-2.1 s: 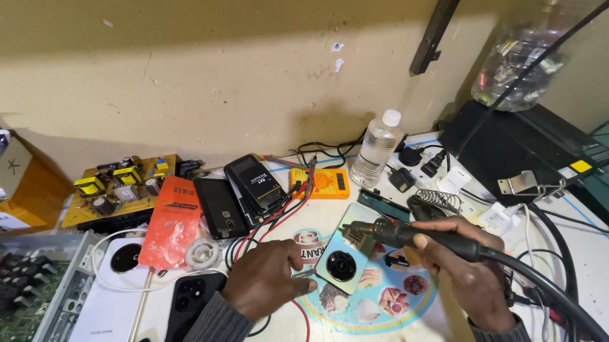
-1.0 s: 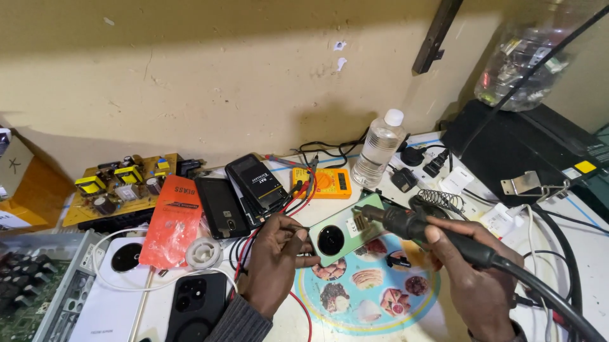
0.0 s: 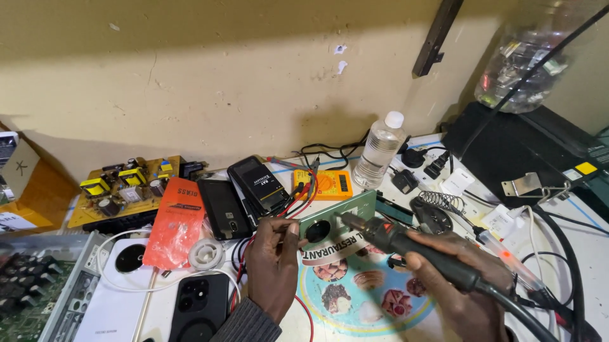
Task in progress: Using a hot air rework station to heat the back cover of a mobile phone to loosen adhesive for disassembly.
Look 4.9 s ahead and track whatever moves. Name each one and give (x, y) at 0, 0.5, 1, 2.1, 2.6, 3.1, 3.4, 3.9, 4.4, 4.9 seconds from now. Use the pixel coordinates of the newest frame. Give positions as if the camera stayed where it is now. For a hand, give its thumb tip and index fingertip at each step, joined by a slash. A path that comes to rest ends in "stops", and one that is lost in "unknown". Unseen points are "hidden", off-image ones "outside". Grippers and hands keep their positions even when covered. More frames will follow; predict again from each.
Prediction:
black hot air gun handpiece: (416, 251) (427, 245) (433, 246) (436, 245) (411, 262) (431, 251) (400, 266) (438, 243) (404, 263) (411, 252)
left hand: (295, 227)/(297, 226) (292, 228)/(295, 228) (298, 230)/(297, 228) (304, 237)/(298, 228) (303, 241)/(299, 231) (303, 244)/(300, 229) (304, 247)/(297, 222) (304, 251)/(303, 220) (305, 257)/(299, 211) (310, 261)/(297, 207)
right hand: (412, 257)/(416, 230) (426, 246)/(432, 225) (427, 251)/(435, 229) (431, 253)/(441, 229) (407, 274)/(412, 243) (427, 259)/(436, 234) (404, 283)/(408, 250) (433, 251)/(444, 227) (400, 276)/(407, 245) (412, 263)/(417, 232)

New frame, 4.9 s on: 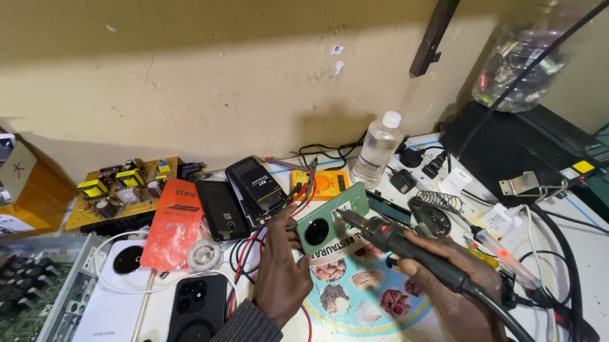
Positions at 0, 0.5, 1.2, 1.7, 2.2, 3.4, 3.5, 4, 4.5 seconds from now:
black hot air gun handpiece: (407, 251) (420, 236) (416, 244) (398, 241) (404, 237) (385, 240) (387, 237) (414, 219) (402, 226)
iridescent green smartphone: (334, 219) (335, 226) (353, 252) (346, 243) stops
left hand: (307, 261)/(294, 207) (320, 264)/(302, 224) (327, 270)/(314, 255) (299, 241)/(297, 231) (280, 236)/(289, 218) (283, 224)/(285, 218) stops
right hand: (408, 262)/(413, 231) (419, 241)/(423, 221) (416, 220)/(421, 235) (401, 218)/(405, 234) (407, 219)/(409, 229) (387, 235)/(388, 228) (388, 235)/(388, 228) (416, 212)/(416, 210) (400, 223)/(400, 217)

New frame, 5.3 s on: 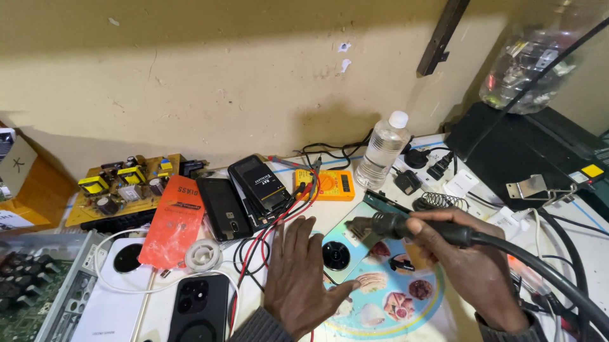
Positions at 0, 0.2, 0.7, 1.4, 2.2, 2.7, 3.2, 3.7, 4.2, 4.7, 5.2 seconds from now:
black hot air gun handpiece: (409, 228) (430, 217) (400, 250) (393, 242) (441, 224) (435, 225) (432, 223) (429, 254) (412, 270) (401, 266) (401, 261)
left hand: (360, 282)/(320, 238) (351, 282)/(319, 241) (299, 229)/(293, 228) (278, 222)/(283, 227) (280, 222)/(284, 228) stops
right hand: (411, 225)/(409, 219) (432, 213)/(430, 209) (405, 245)/(397, 234) (398, 242)/(394, 227) (446, 212)/(449, 218) (439, 212)/(439, 217) (433, 213)/(431, 215) (434, 239)/(433, 248) (414, 259)/(413, 261) (402, 262)/(399, 259) (403, 257)/(399, 253)

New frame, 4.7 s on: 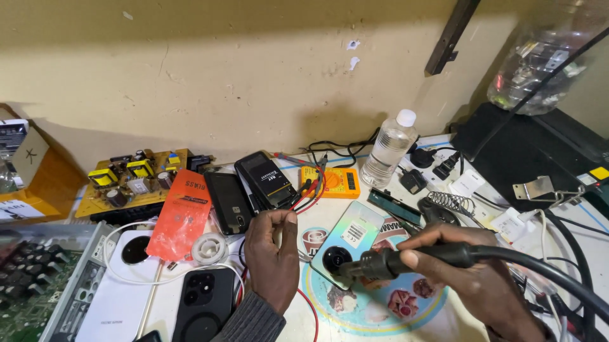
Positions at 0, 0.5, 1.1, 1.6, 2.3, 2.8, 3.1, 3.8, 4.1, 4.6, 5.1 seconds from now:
black hot air gun handpiece: (406, 261) (406, 256) (426, 264) (440, 241) (424, 212) (396, 233) (416, 212) (418, 213) (407, 227) (416, 213) (403, 231)
right hand: (407, 257)/(404, 254) (409, 252)/(404, 249) (427, 255)/(426, 259) (447, 228)/(447, 238) (423, 206)/(421, 206) (399, 232)/(395, 226) (414, 208)/(414, 205) (419, 209)/(417, 206) (414, 221)/(409, 217) (414, 208)/(412, 205) (409, 222)/(403, 224)

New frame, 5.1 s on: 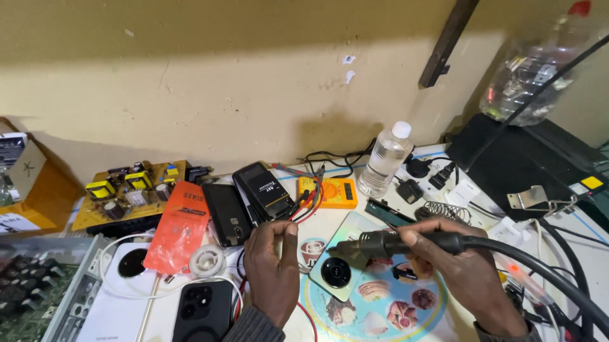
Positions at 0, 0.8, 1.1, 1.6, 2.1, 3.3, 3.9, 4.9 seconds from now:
black hot air gun handpiece: (400, 243) (406, 203) (383, 218) (393, 199) (383, 211) (380, 218) (423, 195) (404, 229)
left hand: (288, 230)/(292, 234) (299, 244)/(305, 240) (295, 238)/(303, 235) stops
right hand: (406, 235)/(400, 236) (394, 192)/(401, 201) (372, 195)/(376, 211) (381, 184)/(388, 200) (370, 193)/(379, 209) (361, 207)/(374, 223) (411, 180)/(416, 198) (388, 221)/(400, 227)

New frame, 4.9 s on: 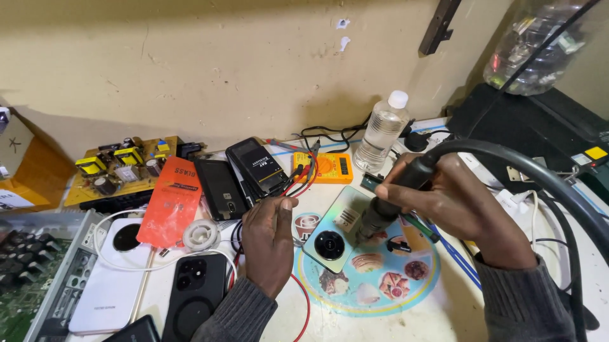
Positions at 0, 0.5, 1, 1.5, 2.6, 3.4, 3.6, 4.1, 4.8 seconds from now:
black hot air gun handpiece: (395, 197) (355, 210) (353, 211) (386, 171) (380, 179) (397, 164) (377, 182) (396, 162) (409, 164)
right hand: (379, 189)/(391, 195) (338, 211)/(344, 213) (337, 213)/(345, 217) (372, 166)/(378, 174) (370, 166)/(378, 174) (384, 152)/(390, 167) (367, 170)/(376, 180) (386, 150)/(393, 169) (394, 151)/(404, 171)

